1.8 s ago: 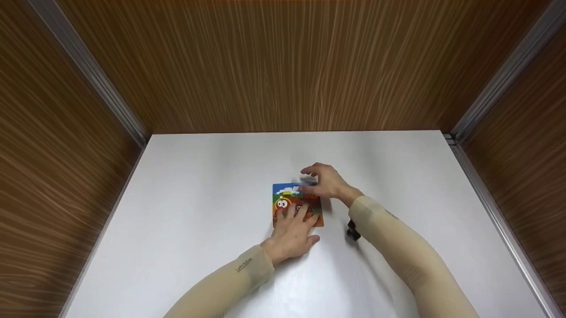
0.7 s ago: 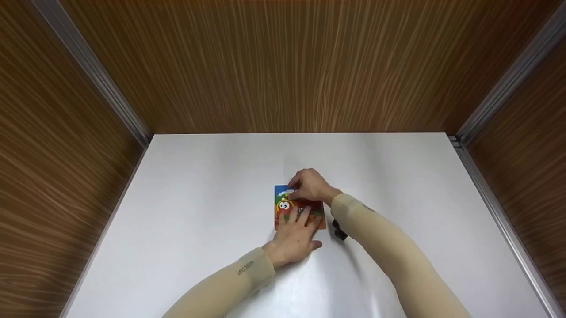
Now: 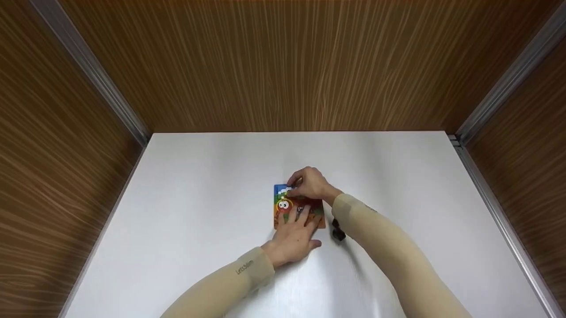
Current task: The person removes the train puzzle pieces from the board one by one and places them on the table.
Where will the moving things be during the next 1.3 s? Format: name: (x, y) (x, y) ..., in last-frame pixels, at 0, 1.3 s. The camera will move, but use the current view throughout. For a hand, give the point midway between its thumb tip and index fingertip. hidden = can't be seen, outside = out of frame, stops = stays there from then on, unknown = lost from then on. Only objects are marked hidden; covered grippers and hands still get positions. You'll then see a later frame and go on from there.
corner puzzle piece with sky, cloud and green-yellow patch: (282, 193) (292, 186)
right hand: (291, 189) (299, 179)

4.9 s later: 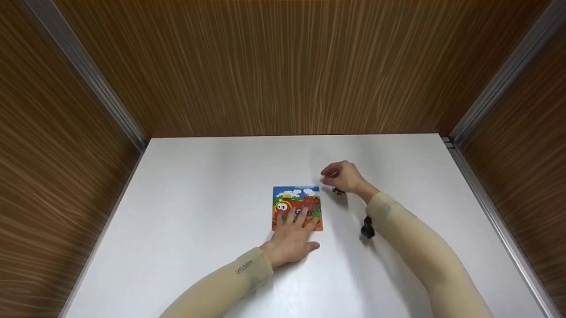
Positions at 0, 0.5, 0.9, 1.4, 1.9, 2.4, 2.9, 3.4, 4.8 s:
blue sky puzzle piece with green tabs: (296, 193) (296, 193) (296, 193) (296, 193) (296, 193) (296, 193) (296, 192) (296, 192) (333, 181)
right hand: (327, 176) (311, 182) (304, 188) (303, 191) (303, 193) (302, 192) (303, 188) (304, 187) (340, 176)

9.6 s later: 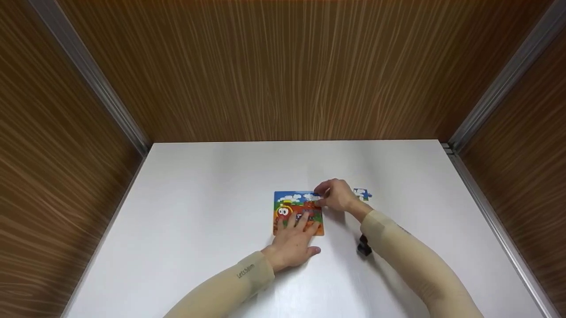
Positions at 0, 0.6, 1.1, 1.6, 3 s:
puzzle piece with white cloud and red-orange bottom: (311, 199) (312, 200) (311, 199) (310, 198) (327, 192)
right hand: (320, 195) (316, 197) (318, 198) (317, 195) (334, 186)

